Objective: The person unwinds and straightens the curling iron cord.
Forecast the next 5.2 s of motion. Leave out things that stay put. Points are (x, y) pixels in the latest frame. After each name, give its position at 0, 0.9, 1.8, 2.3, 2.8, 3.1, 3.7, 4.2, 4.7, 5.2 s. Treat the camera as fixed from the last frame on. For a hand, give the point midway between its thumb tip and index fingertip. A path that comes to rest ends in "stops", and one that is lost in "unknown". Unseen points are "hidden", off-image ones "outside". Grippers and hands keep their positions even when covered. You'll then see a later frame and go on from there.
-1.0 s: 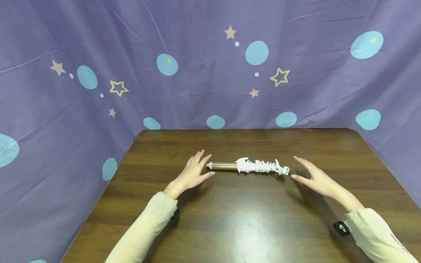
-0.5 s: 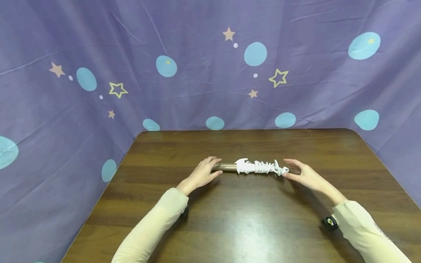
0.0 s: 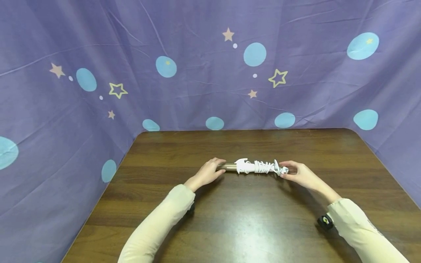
white and gold curling iron with cord: (245, 167) (246, 168) (241, 166) (237, 169) (233, 170) (233, 172) stops
left hand: (221, 165) (223, 168) (216, 169) (210, 171) (206, 174) stops

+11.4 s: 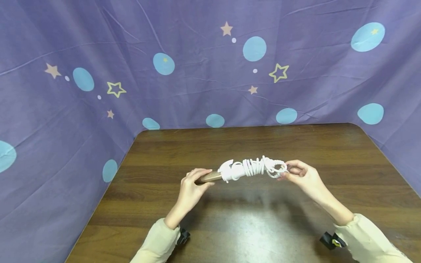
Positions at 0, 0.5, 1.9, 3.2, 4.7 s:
white and gold curling iron with cord: (233, 171) (231, 173) (216, 166) (204, 165) (203, 166)
left hand: (208, 177) (206, 177) (191, 175) (181, 175) (180, 176)
right hand: (278, 170) (286, 160) (299, 169) (319, 179) (326, 182)

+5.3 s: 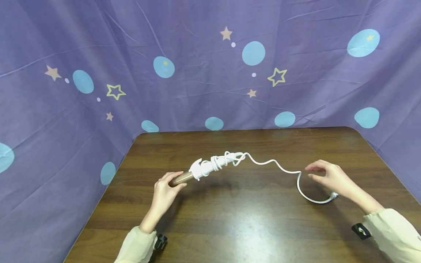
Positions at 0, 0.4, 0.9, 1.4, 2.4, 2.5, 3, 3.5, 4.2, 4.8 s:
right hand: (303, 173) (278, 164) (256, 158) (243, 157) (251, 150) (252, 151) (256, 167) (258, 179) (261, 167) (262, 150)

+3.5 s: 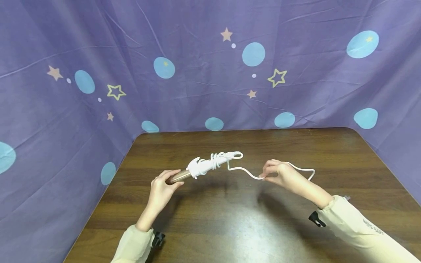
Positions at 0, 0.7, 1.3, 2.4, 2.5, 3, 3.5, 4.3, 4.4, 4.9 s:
white and gold curling iron with cord: (201, 167) (205, 173) (206, 177) (191, 162) (189, 161) (188, 161) (189, 161) (191, 164) (192, 164) (195, 165)
left hand: (177, 177) (179, 180) (179, 182) (167, 173) (166, 173) (164, 173) (165, 173) (167, 174) stops
right hand: (258, 179) (262, 168) (262, 150) (261, 165) (260, 167) (257, 179) (260, 187) (264, 194) (264, 194) (260, 189)

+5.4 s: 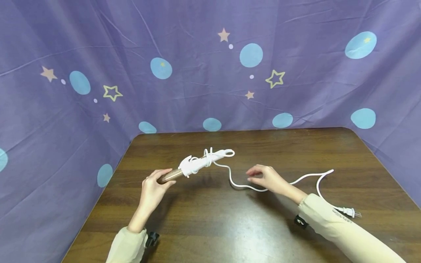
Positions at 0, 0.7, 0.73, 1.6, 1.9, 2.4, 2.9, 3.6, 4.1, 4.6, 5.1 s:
white and gold curling iron with cord: (193, 166) (193, 169) (193, 169) (194, 170) (194, 171) (193, 169) (189, 165) (184, 164) (185, 166) (187, 172) (190, 177)
left hand: (168, 176) (168, 178) (168, 178) (170, 180) (169, 180) (168, 179) (165, 176) (160, 176) (160, 178) (161, 181) (163, 184)
right hand: (243, 177) (227, 171) (227, 171) (227, 168) (231, 158) (239, 151) (241, 159) (239, 176) (239, 178) (241, 163) (244, 149)

